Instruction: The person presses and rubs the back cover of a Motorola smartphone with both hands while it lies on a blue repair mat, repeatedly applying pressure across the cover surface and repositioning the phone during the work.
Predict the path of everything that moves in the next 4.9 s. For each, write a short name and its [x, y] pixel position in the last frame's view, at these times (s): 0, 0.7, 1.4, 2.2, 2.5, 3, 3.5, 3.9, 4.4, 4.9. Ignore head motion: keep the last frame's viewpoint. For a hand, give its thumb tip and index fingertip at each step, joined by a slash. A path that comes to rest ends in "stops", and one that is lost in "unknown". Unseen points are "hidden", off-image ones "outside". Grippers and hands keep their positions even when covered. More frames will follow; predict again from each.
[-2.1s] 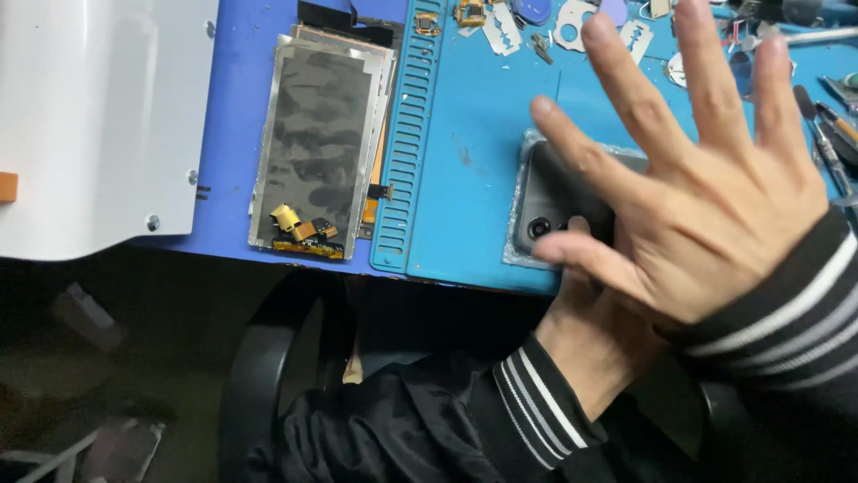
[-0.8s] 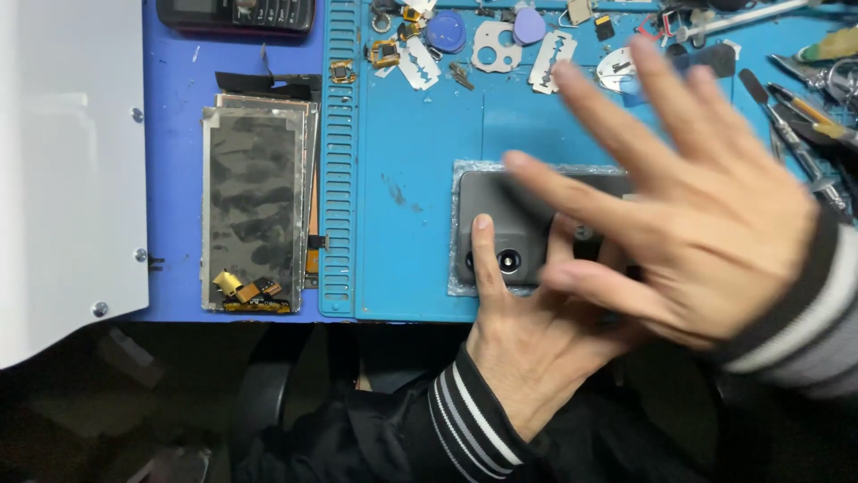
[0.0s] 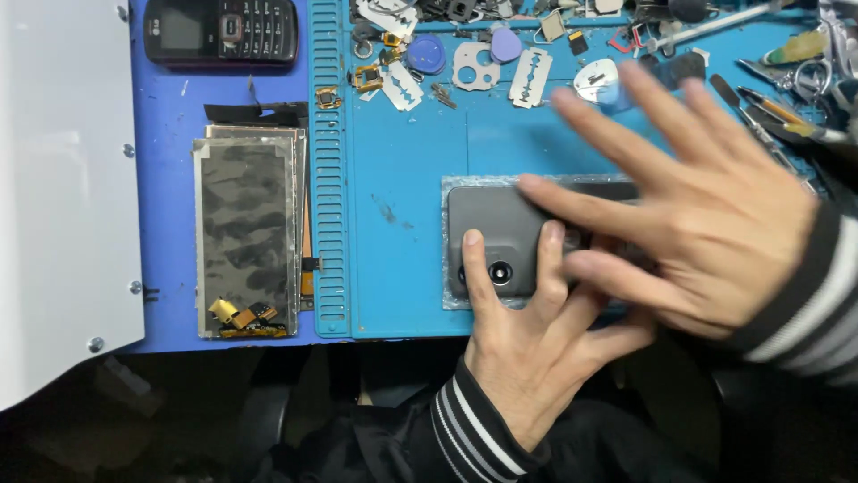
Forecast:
left hand: [625, 328]/[653, 288] [620, 301]/[645, 269] [573, 329]/[641, 256] [487, 239]/[595, 258] [530, 244]/[574, 255] [540, 243]/[578, 258] stops
right hand: [582, 267]/[536, 179] [691, 251]/[648, 180] [722, 248]/[683, 171] [610, 360]/[603, 300] [512, 362]/[501, 285] [643, 347]/[630, 273] [686, 340]/[667, 273] [591, 336]/[555, 266] [520, 336]/[492, 271] [498, 369]/[469, 296]

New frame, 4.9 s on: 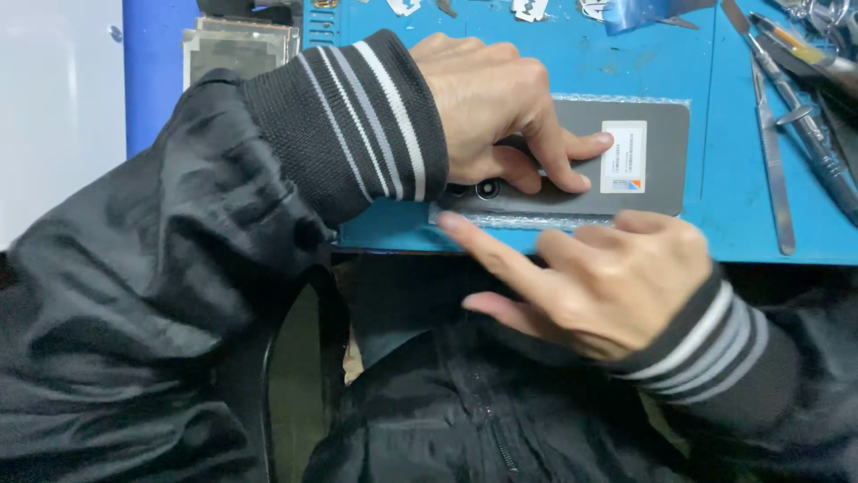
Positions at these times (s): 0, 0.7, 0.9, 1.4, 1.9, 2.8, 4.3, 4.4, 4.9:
gray Motorola smartphone: [564, 156] [559, 162] [559, 166] [558, 167] [551, 168] [563, 168] [559, 180] stops
left hand: [527, 171]/[567, 179] [521, 175]/[565, 179] [529, 176]/[560, 185] [524, 176]/[558, 188] [514, 180]/[553, 195] [514, 181]/[567, 193] [627, 321]/[662, 213] [610, 297]/[665, 208] [560, 242]/[658, 202]
right hand: [470, 292]/[447, 205] [471, 282]/[455, 192] [644, 299]/[630, 206] [601, 304]/[580, 205] [597, 296]/[573, 211] [525, 278]/[501, 208] [643, 224]/[691, 130] [648, 263]/[697, 171] [645, 228]/[682, 148]

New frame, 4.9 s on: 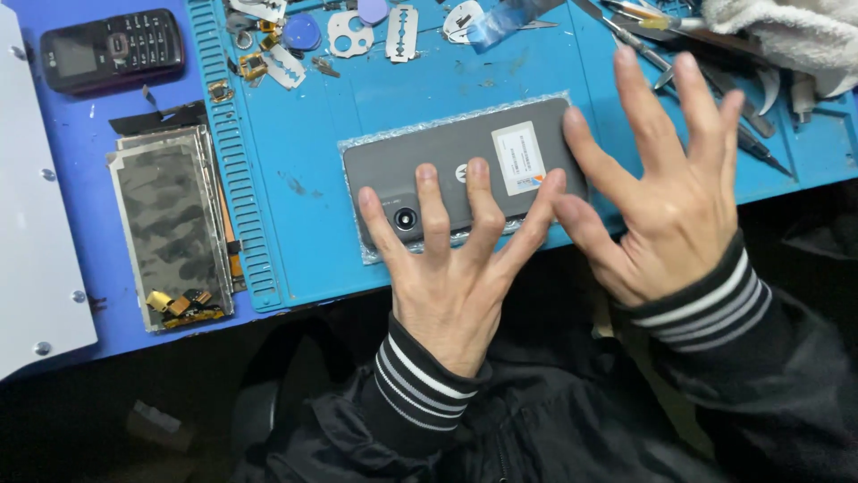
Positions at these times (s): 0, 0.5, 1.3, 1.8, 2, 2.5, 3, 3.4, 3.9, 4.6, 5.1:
gray Motorola smartphone: [465, 174] [465, 176] [466, 173] [466, 177] [462, 173] [463, 176] [464, 175] [431, 163] [432, 168] [444, 172] [436, 169]
left hand: [494, 222]/[555, 171] [503, 221]/[557, 174] [491, 219]/[558, 169] [504, 223]/[547, 165] [505, 225]/[534, 173] [511, 225]/[530, 163] [516, 223]/[517, 164] [514, 230]/[519, 198] [519, 223]/[514, 192] stops
right hand: [547, 199]/[561, 116] [547, 215]/[570, 128] [562, 263]/[579, 171] [569, 259]/[573, 170] [542, 159]/[548, 82] [556, 187]/[554, 99] [587, 207]/[506, 121] [418, 240]/[325, 160] [420, 220]/[336, 147] [473, 194]/[406, 124] [421, 220]/[346, 145]

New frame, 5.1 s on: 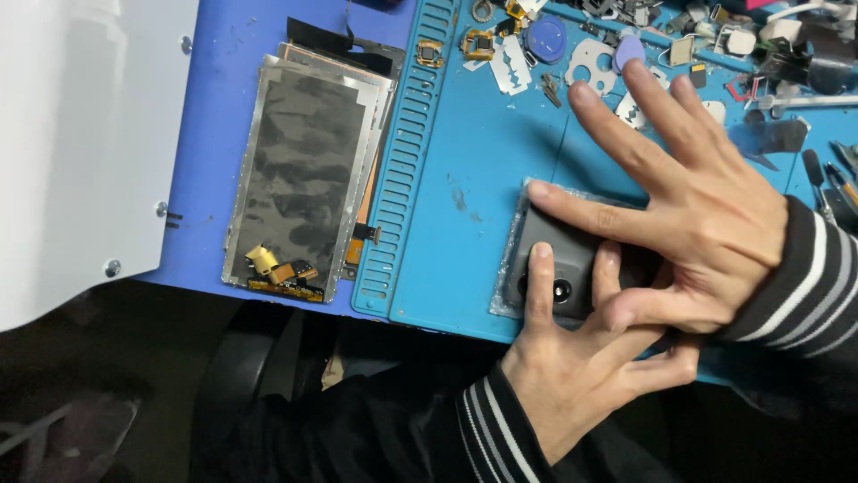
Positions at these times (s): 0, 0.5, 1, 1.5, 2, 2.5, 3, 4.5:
gray Motorola smartphone: [622, 267] [626, 274] [627, 272] [629, 275] [629, 278] [631, 280] [636, 279] [644, 289]
left hand: [667, 348]/[684, 326] [664, 348]/[687, 324] [672, 357]/[685, 332] [672, 339]/[708, 317] [668, 341]/[687, 321] [667, 342]/[681, 326] [677, 365]/[721, 333] [683, 343]/[746, 324]
right hand: [606, 328]/[543, 193] [684, 335]/[624, 229] [617, 323]/[550, 215] [671, 324]/[623, 231] [629, 323]/[573, 220] [692, 329]/[639, 227] [687, 325]/[634, 222] [787, 355]/[748, 261]

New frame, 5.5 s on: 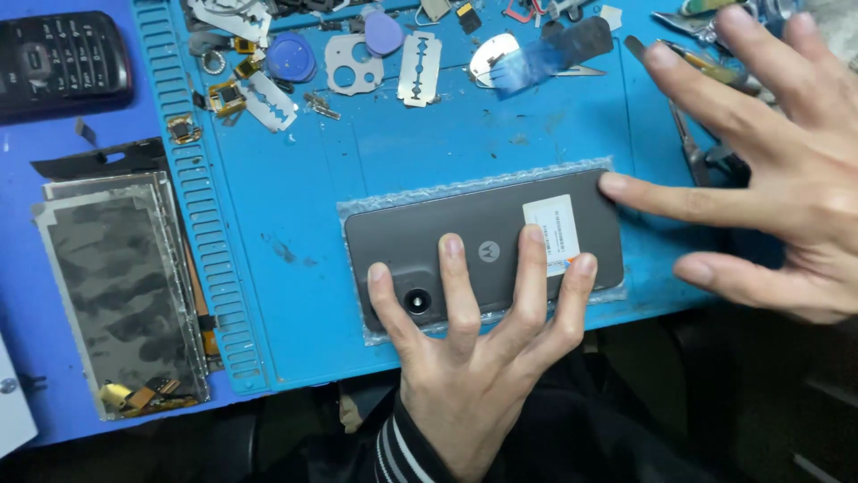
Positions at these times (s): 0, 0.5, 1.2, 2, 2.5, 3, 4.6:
left hand: [542, 294]/[588, 258] [552, 293]/[567, 268] [551, 293]/[589, 255] [549, 289]/[553, 272] [586, 301]/[589, 270] [574, 331]/[593, 279] [592, 324]/[605, 276]
right hand: [687, 262]/[623, 186] [572, 280]/[515, 186] [640, 267]/[596, 164] [460, 280]/[392, 193] [444, 301]/[370, 187] [456, 305]/[378, 202] [478, 293]/[396, 211]

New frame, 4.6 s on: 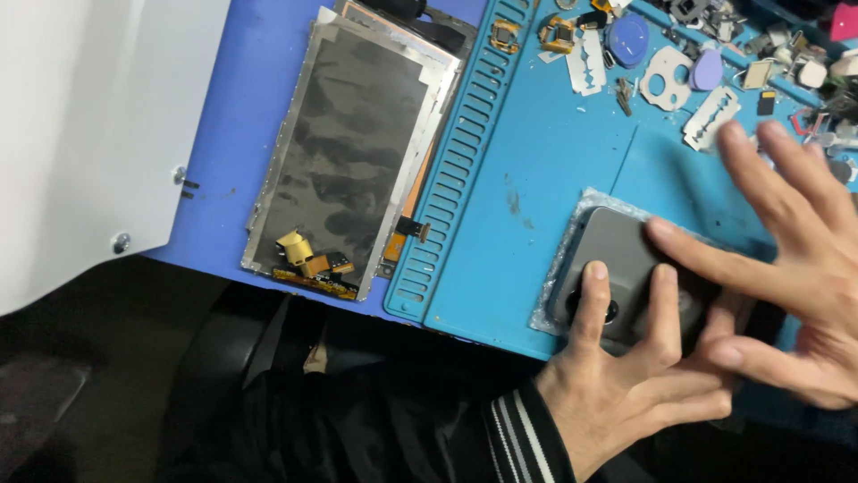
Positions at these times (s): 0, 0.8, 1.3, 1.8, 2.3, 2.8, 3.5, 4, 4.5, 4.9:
gray Motorola smartphone: [677, 294] [678, 299] [680, 293] [675, 300] [685, 305] [684, 303] [688, 314] [686, 306] stops
left hand: [698, 402]/[740, 369] [711, 379]/[750, 354] [707, 394]/[747, 363] [715, 389]/[749, 356] [718, 385]/[752, 359] [713, 392]/[763, 367] [711, 374]/[780, 362] [698, 372]/[756, 358] [708, 361]/[762, 355] [705, 357]/[782, 351]
right hand: [698, 341]/[656, 230] [741, 361]/[711, 251] [656, 322]/[609, 205] [698, 338]/[654, 232] [732, 364]/[707, 251] [711, 351]/[686, 243] [819, 373]/[793, 280] [750, 340]/[718, 242] [786, 373]/[760, 268] [809, 374]/[788, 278]

